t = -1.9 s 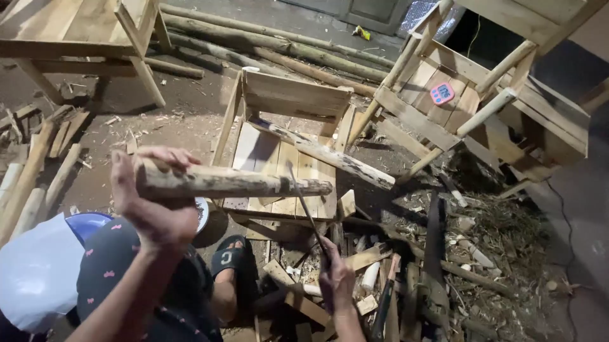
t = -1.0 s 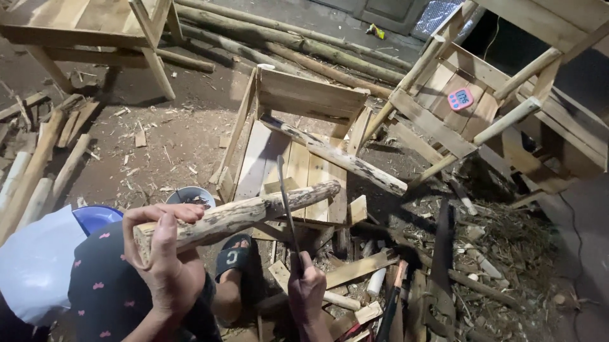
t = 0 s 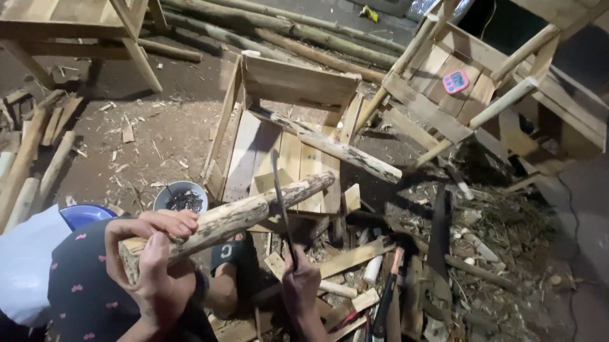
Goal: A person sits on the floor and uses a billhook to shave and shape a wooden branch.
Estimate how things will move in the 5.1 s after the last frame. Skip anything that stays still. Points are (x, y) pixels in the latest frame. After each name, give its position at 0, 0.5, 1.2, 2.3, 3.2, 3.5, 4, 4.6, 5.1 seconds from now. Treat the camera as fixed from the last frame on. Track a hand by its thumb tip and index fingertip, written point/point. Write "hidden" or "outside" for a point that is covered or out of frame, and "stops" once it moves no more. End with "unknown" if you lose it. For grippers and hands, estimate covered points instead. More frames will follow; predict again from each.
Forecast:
peeled wooden branch: (231, 218) (227, 220) (227, 219) (231, 222) (228, 221) (230, 220) (236, 220) (234, 221) (251, 213)
black curved billhook: (286, 223) (290, 215) (291, 222) (299, 226) (318, 222) (319, 221) (281, 218) (276, 237) (256, 241)
left hand: (161, 241)/(151, 235) (159, 241)/(147, 236) (155, 244)/(148, 237) (167, 247)/(156, 241) (163, 247)/(151, 239) (159, 246)/(151, 235) (166, 254)/(157, 242) (182, 265)/(175, 207) (219, 258)/(180, 180)
right hand: (289, 251)/(284, 256) (292, 251)/(303, 231) (299, 258)/(295, 234) (305, 259)/(307, 232) (313, 249)/(313, 224) (311, 234)/(313, 219) (293, 242)/(295, 234) (290, 275)/(287, 249) (269, 287)/(275, 263)

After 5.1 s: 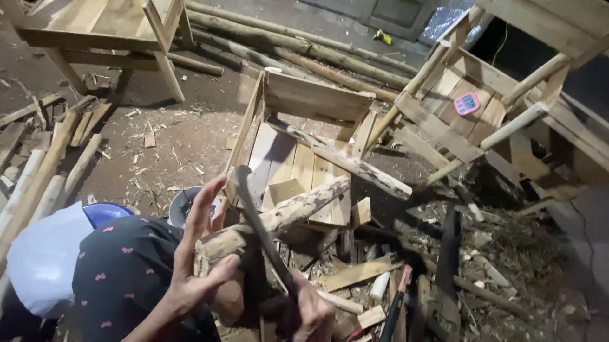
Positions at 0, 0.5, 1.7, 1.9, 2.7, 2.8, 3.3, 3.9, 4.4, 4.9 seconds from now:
peeled wooden branch: (271, 220) (273, 227) (275, 230) (275, 229) (283, 231) (281, 232) (264, 213) (266, 212) stops
black curved billhook: (269, 249) (302, 237) (293, 241) (323, 235) (332, 230) (332, 233) (337, 230) (301, 229) (260, 252) (265, 245)
left hand: (238, 261)/(209, 185) (239, 270)/(211, 190) (239, 279)/(229, 238) (239, 278)/(233, 251) (246, 286)/(240, 264) (244, 283)/(237, 259) (223, 239)/(210, 219) (231, 254)/(210, 209) (243, 249)/(211, 220) (251, 254)/(218, 221)
right hand: (279, 296)/(286, 272) (311, 261)/(311, 251) (307, 270)/(306, 258) (324, 250)/(325, 244) (322, 247)/(333, 241) (329, 252)/(339, 244) (335, 252)/(334, 244) (305, 259)/(305, 254) (287, 294)/(283, 271) (295, 300)/(285, 265)

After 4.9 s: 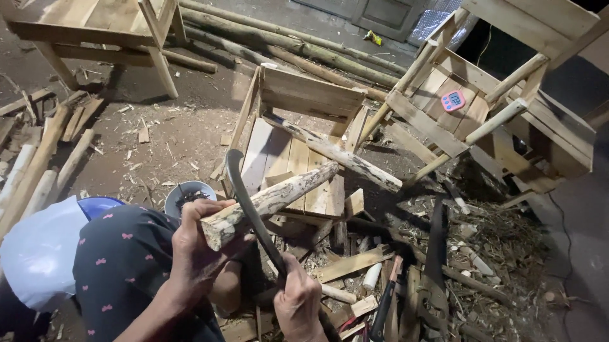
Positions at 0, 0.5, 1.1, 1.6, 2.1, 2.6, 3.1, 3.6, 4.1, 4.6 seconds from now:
peeled wooden branch: (269, 200) (263, 204) (284, 222) (266, 233) (288, 233) (288, 233) (282, 230) (287, 236) stops
black curved billhook: (264, 236) (326, 218) (334, 222) (354, 223) (312, 231) (301, 230) (341, 217) (341, 222) (338, 220) (336, 225)
left hand: (252, 242)/(219, 210) (176, 218)/(230, 190) (272, 204)/(299, 215) (276, 225)/(294, 216) (292, 216)/(305, 198) (293, 217)/(297, 198) (269, 217)/(291, 234) (280, 231)/(297, 216) (281, 235)/(297, 220) (278, 236)/(296, 222)
right hand: (293, 287)/(284, 254) (320, 247)/(314, 243) (327, 246)/(319, 244) (348, 244)/(345, 268) (316, 259)/(311, 252) (306, 251)/(305, 258) (345, 232)/(333, 237) (345, 232)/(338, 249) (344, 235)/(338, 233) (341, 240)/(336, 255)

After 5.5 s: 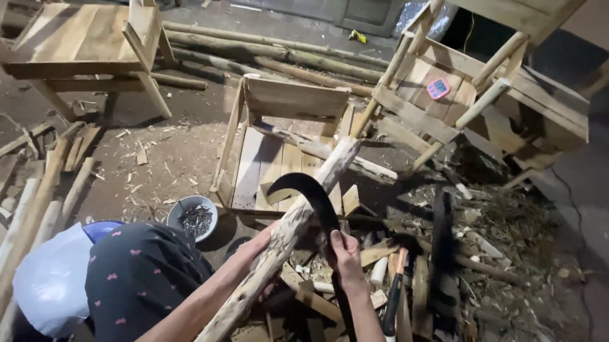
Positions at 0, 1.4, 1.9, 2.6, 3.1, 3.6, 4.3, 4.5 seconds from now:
peeled wooden branch: (279, 243) (273, 247) (269, 253) (275, 251) (285, 253) (283, 257) (276, 259) (272, 265)
black curved billhook: (327, 220) (306, 229) (319, 229) (350, 220) (377, 217) (350, 223) (337, 226) (351, 217)
left hand: (269, 235)/(287, 219) (270, 233)/(283, 216) (267, 233)/(289, 244) (264, 257)/(273, 241) (265, 308)/(286, 263) (265, 307)/(283, 252) (258, 303)/(279, 258) (258, 307)/(285, 256)
right hand: (334, 233)/(328, 247) (314, 240)/(317, 259) (333, 239)/(332, 256) (357, 236)/(348, 250) (377, 233)/(366, 246) (352, 239)/(347, 239) (340, 239)/(337, 254) (356, 230)/(350, 244)

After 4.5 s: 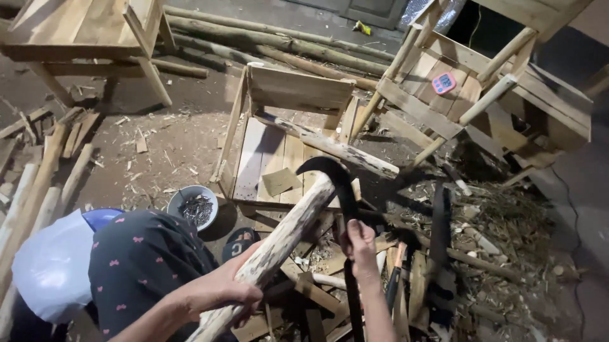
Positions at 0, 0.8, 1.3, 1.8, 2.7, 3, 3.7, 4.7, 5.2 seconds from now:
peeled wooden branch: (266, 256) (268, 264) (262, 253) (239, 245) (237, 216) (245, 203) (260, 213) (291, 209) (298, 210)
black curved billhook: (348, 207) (357, 205) (378, 204) (344, 228) (333, 223) stops
sandpaper piece: (281, 181) (281, 181) (281, 181) (281, 181) (281, 181) (283, 171) (354, 118) (364, 120) (344, 133)
left hand: (253, 297)/(279, 247) (247, 264)/(276, 277) (245, 255)/(266, 251) (237, 222)/(258, 238) (246, 171)/(266, 190) (244, 165)/(269, 185) (283, 186)/(302, 203) (309, 180)/(325, 194) (307, 193)/(319, 204)
right hand: (350, 221)/(344, 236) (358, 222)/(354, 237) (377, 223)/(366, 235) (351, 242)/(344, 255) (277, 218)/(277, 192) (284, 182)/(288, 186) (356, 188)/(352, 165) (361, 186)/(354, 160) (334, 211)/(320, 186)

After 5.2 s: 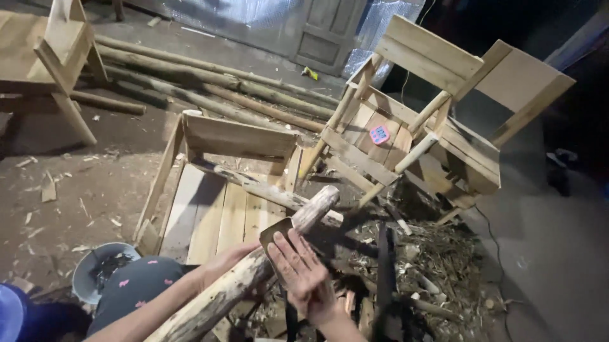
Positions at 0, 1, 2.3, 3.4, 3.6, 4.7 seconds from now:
peeled wooden branch: (247, 269) (241, 283) (240, 261) (236, 272) (236, 273) (241, 277)
sandpaper piece: (278, 236) (320, 208) (325, 236) (328, 228) (320, 227) (289, 234)
left hand: (258, 249)/(271, 260) (253, 256)/(271, 242) (245, 232)/(269, 236) (249, 238)/(273, 243) (249, 239)/(276, 245) (257, 244)/(278, 259)
right hand: (287, 269)/(270, 245) (317, 230)/(318, 206) (335, 230)/(335, 211) (330, 227)/(331, 214) (323, 239)/(325, 212) (296, 238)/(289, 221)

